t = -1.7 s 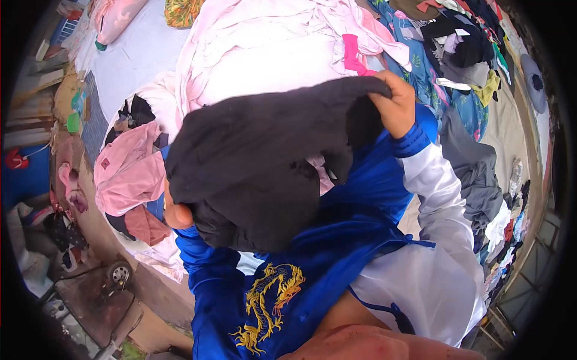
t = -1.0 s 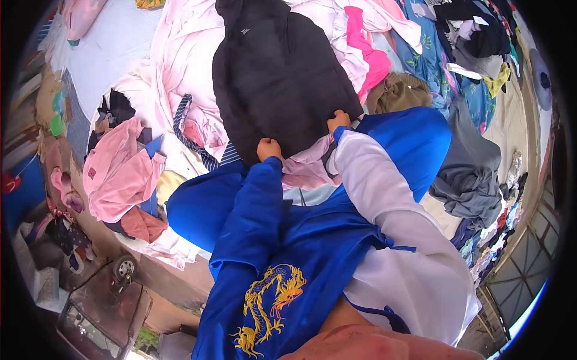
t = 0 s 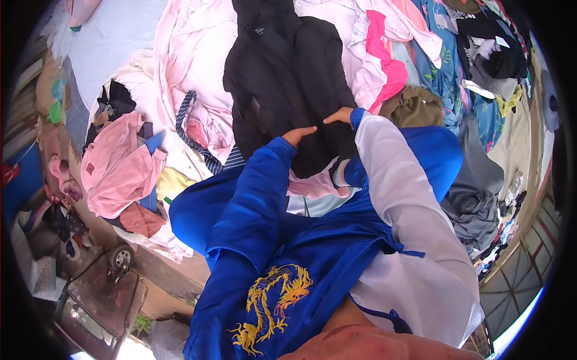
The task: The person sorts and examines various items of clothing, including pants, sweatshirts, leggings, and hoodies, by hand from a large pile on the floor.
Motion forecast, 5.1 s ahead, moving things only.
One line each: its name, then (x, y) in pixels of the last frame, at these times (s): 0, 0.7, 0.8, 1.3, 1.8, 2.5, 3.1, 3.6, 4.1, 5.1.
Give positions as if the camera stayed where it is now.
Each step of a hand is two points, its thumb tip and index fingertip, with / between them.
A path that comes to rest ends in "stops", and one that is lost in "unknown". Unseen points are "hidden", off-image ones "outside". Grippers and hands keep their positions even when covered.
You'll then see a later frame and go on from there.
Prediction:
black hoodie: (290, 88) (298, 122) (298, 125) (323, 217) (335, 176) (311, 251) (45, 295) (65, 172) stops
left hand: (313, 128)/(316, 134) (302, 179)/(290, 171) (293, 173)/(277, 165) (327, 168)/(343, 175) (360, 256)/(372, 244) (309, 251)/(306, 228) (61, 294)/(54, 287) (309, 190)/(317, 167) (316, 184)/(322, 157) (400, 199)/(357, 161)
right hand: (325, 123)/(333, 123) (332, 151)/(337, 138) (332, 153)/(333, 139) (338, 278)/(330, 259) (387, 160)/(376, 161) (357, 188)/(344, 173) (371, 137)/(365, 134) (357, 107)/(361, 101) (385, 78)/(384, 75) unknown

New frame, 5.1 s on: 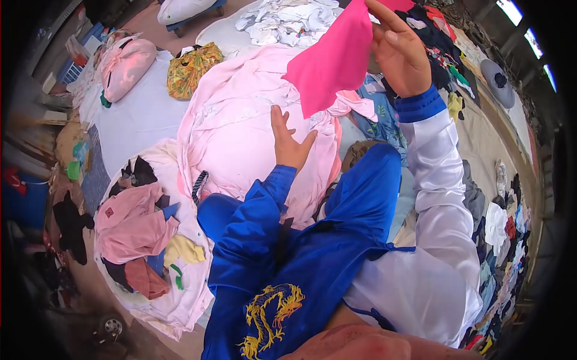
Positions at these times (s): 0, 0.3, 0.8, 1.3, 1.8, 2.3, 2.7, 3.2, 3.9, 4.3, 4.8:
hot pink cloth: (332, 58) (339, 87) (268, 92) (245, 84) (245, 72) (291, 150) (278, 128) (272, 90) (259, 75) (268, 131) (278, 174)
left hand: (313, 132)/(279, 107) (309, 123)/(303, 106) (198, 47)/(216, 45) (151, 43)/(161, 44) (98, 41)/(111, 30) (284, 177)/(298, 186) (179, 155)/(180, 164) (144, 131)/(146, 143) (120, 126)/(123, 142) (189, 131)/(198, 134) (279, 166)/(277, 158)
right hand: (391, 36)/(370, 2) (414, 40)/(398, 8) (358, 58)/(361, 36) (357, 37)/(343, 48) (360, 33)/(347, 43) (317, 161)/(311, 163) (370, 104)/(367, 107) (393, 61)/(391, 60) (419, 42)/(414, 43) (336, 96)/(342, 95) (277, 152)/(266, 143)

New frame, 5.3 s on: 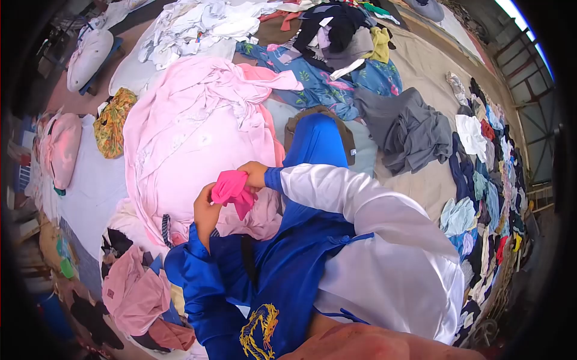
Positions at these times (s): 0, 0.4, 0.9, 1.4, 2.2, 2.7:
hot pink cloth: (233, 191) (306, 36) (317, 30) (328, 24) stops
large pale pink sheet: (198, 139) (198, 139) (198, 139) (198, 139) (189, 161) (125, 197)
left hand: (222, 195)/(219, 186) (211, 191)/(206, 184) (214, 200)/(211, 196) (235, 215)/(229, 208) (229, 186)/(222, 179) (217, 185)/(182, 172)
right hand: (239, 182)/(240, 184) (352, 7)/outside (331, 155)/(333, 151) (298, 157)/(298, 157) (247, 100)/(247, 100) outside

